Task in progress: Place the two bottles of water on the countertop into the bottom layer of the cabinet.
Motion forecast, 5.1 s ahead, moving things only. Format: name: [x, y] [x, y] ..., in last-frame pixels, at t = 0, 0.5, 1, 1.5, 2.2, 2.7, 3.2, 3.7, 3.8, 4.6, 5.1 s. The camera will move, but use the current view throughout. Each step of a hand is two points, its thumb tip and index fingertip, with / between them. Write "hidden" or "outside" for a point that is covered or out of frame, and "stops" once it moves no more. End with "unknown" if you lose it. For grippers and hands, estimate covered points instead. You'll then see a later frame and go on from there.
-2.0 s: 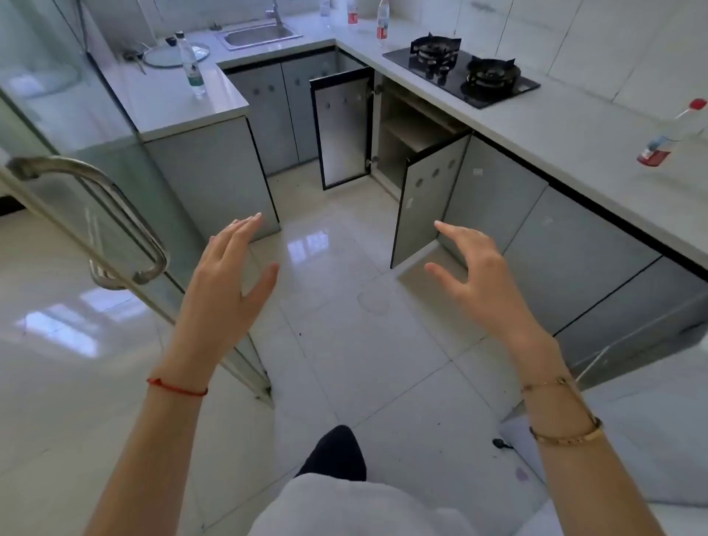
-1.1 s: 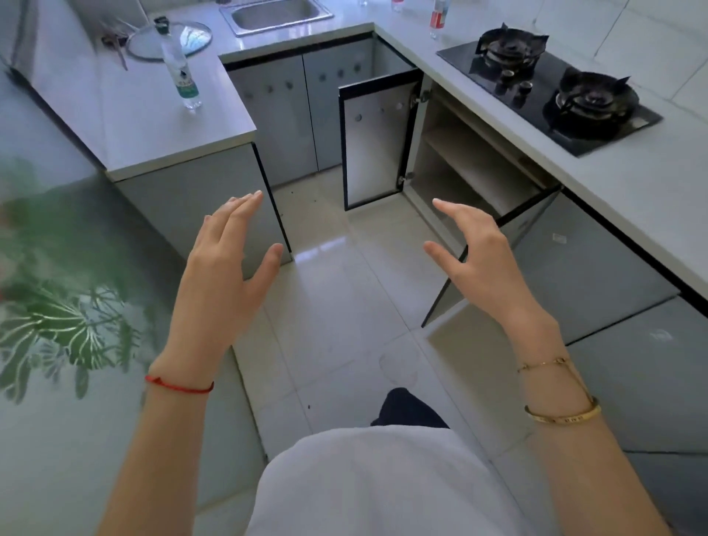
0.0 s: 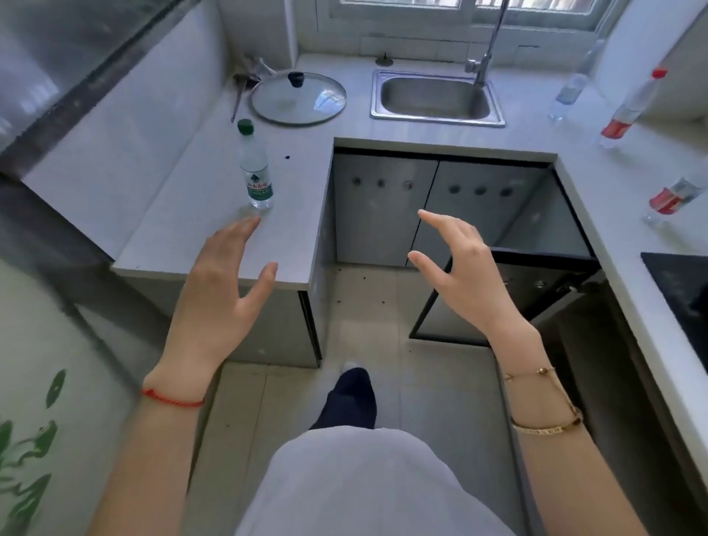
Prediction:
green-capped water bottle: [256, 169] [256, 169] [256, 169] [260, 175] [393, 121] [477, 82] [515, 70] [522, 68] [522, 67] [526, 97] [531, 137]
lilac-capped water bottle: [573, 85] [573, 85] [573, 85] [573, 85] [573, 85] [573, 85] [573, 85] [575, 90] [574, 91] [553, 131] [543, 178]
left hand: [272, 263]/[256, 217] [270, 138]/[247, 106] [261, 121]/[243, 100] [257, 137]/[263, 124] [392, 79]/[405, 67] [484, 43]/[497, 31] [521, 33]/[536, 23] [529, 32]/[544, 24] [529, 30]/[544, 22] [537, 57]/[556, 51] [545, 93]/[567, 90]
right hand: [413, 254]/[423, 213] [367, 126]/[367, 97] [365, 97]/[360, 72] [382, 95]/[381, 74] [466, 89]/[477, 70] [562, 44]/[579, 29] [593, 42]/[610, 30] [594, 56]/[598, 52] [590, 60]/[593, 57] [573, 90]/[584, 82] [564, 135]/[577, 129]

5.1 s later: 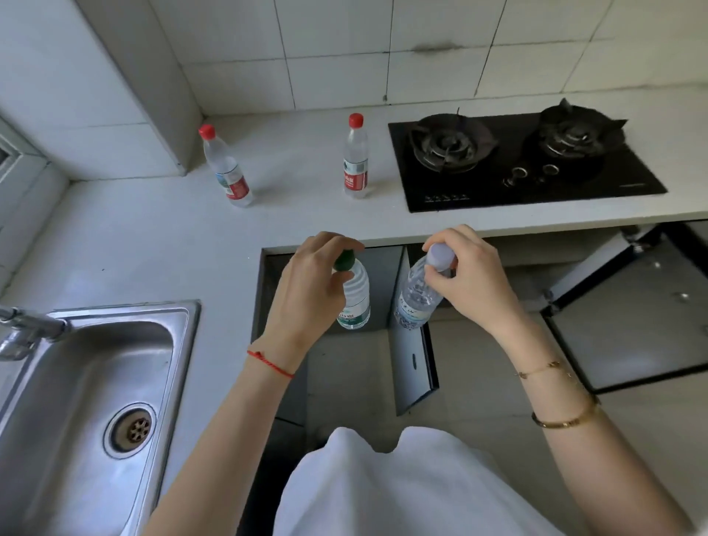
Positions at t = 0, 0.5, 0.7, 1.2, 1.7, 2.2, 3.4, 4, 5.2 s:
green-capped water bottle: [352, 293] [509, 313] [539, 299] [517, 270] [463, 289] [431, 297] [417, 294] stops
lilac-capped water bottle: [421, 290] [545, 313] [565, 303] [528, 276] [472, 288] [441, 295] [427, 292] stops
left hand: [338, 274]/[359, 248] [505, 290]/[523, 264] [537, 279]/[552, 257] [518, 263]/[522, 247] [465, 286]/[462, 275] [433, 293]/[430, 284] [417, 290]/[414, 281] [427, 295]/[421, 283] [483, 282]/[473, 267]
right hand: [431, 268]/[427, 252] [581, 295]/[580, 280] [604, 285]/[604, 272] [549, 260]/[548, 252] [482, 281]/[480, 275] [447, 292]/[444, 286] [431, 286]/[428, 280] [443, 292]/[441, 283] [511, 275]/[507, 260]

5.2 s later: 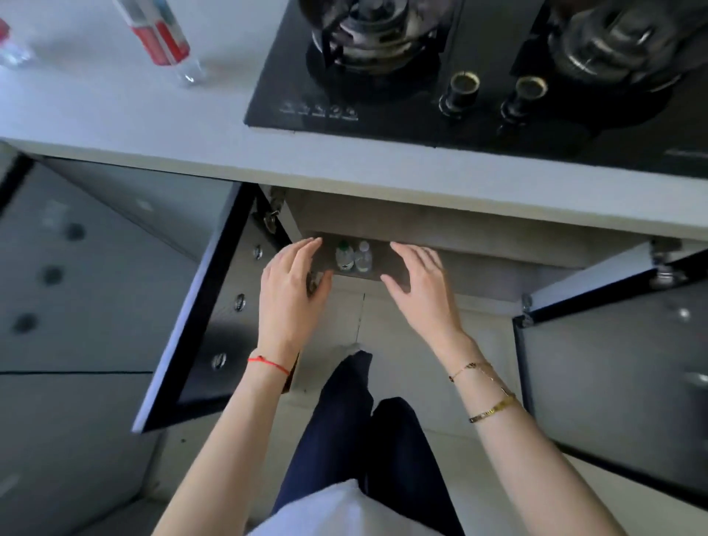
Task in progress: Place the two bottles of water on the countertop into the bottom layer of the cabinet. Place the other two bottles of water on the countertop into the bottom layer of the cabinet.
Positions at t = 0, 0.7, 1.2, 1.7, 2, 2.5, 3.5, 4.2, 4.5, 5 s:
red-capped water bottle with red label: [9, 42] [9, 42] [9, 42] [9, 42] [9, 42] [9, 42] outside outside outside [152, 432]
red-capped water bottle with red label: [158, 33] [158, 33] [158, 33] [158, 33] [158, 33] [158, 33] outside [3, 176] [29, 347] outside
left hand: [326, 273]/[317, 242] outside outside outside outside outside outside outside outside outside
right hand: [385, 273]/[395, 244] [235, 314]/[248, 237] outside outside outside outside outside outside outside outside

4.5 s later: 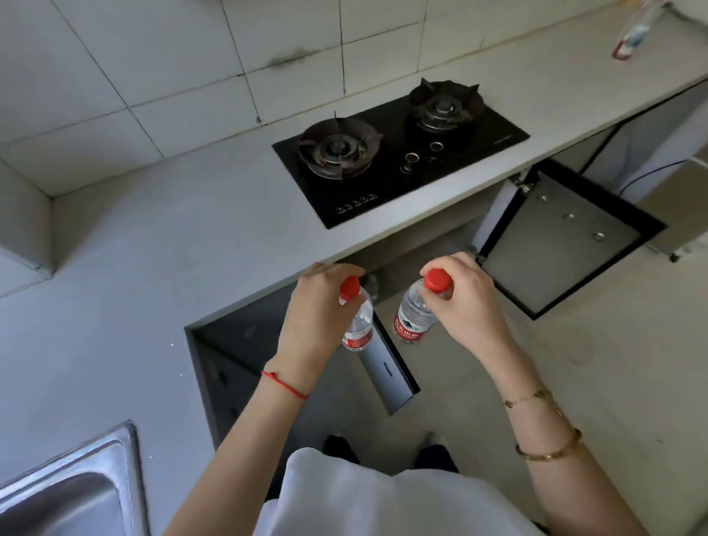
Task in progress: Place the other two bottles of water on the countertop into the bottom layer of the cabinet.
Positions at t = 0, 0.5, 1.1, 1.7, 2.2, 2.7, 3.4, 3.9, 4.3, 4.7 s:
red-capped water bottle with red label: [356, 316] [478, 312] [457, 249] [417, 266] [392, 281] [387, 278] stops
red-capped water bottle with red label: [419, 308] [524, 309] [478, 245] [430, 263] [401, 276] stops
left hand: [360, 294]/[361, 268] [497, 285]/[489, 265] [468, 234]/[464, 221] [423, 258]/[420, 251] [395, 278]/[393, 270] [390, 273]/[388, 265] [389, 272]/[384, 263] [394, 278]/[388, 269] stops
right hand: [424, 290]/[424, 275] [544, 291]/[547, 281] [488, 227]/[490, 219] [436, 252]/[434, 247] [405, 270]/[402, 265] [398, 267]/[394, 263] [397, 266]/[394, 259] [406, 265]/[403, 258] [410, 261]/[406, 251] [410, 263]/[407, 254]

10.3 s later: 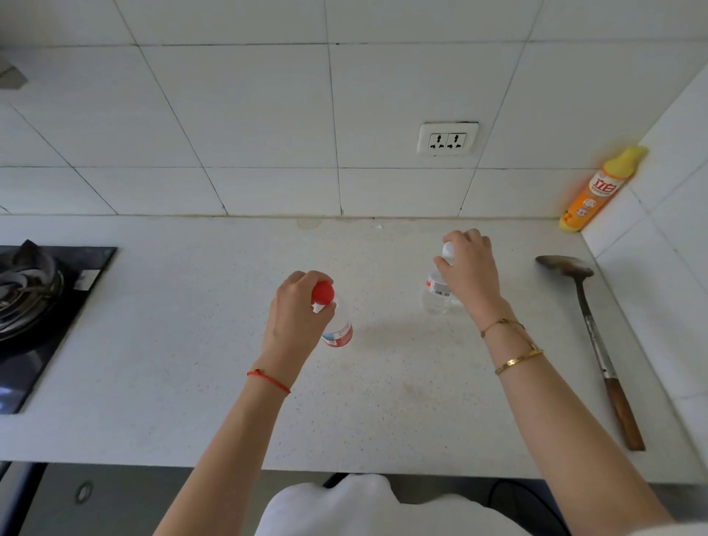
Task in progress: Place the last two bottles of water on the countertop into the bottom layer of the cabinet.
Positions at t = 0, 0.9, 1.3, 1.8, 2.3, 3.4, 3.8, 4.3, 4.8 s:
red-capped bottle with blue and red label: [333, 317] [224, 510] outside outside outside outside outside [52, 443] [83, 424]
white-capped clear water bottle: [440, 283] [315, 411] outside outside outside outside outside [83, 436] [106, 419]
left hand: [328, 306]/[329, 284] outside/[183, 520] outside unknown
right hand: [442, 258]/[449, 241] [308, 438]/[295, 425] outside outside outside outside outside [39, 448]/[41, 441] [72, 429]/[72, 418]

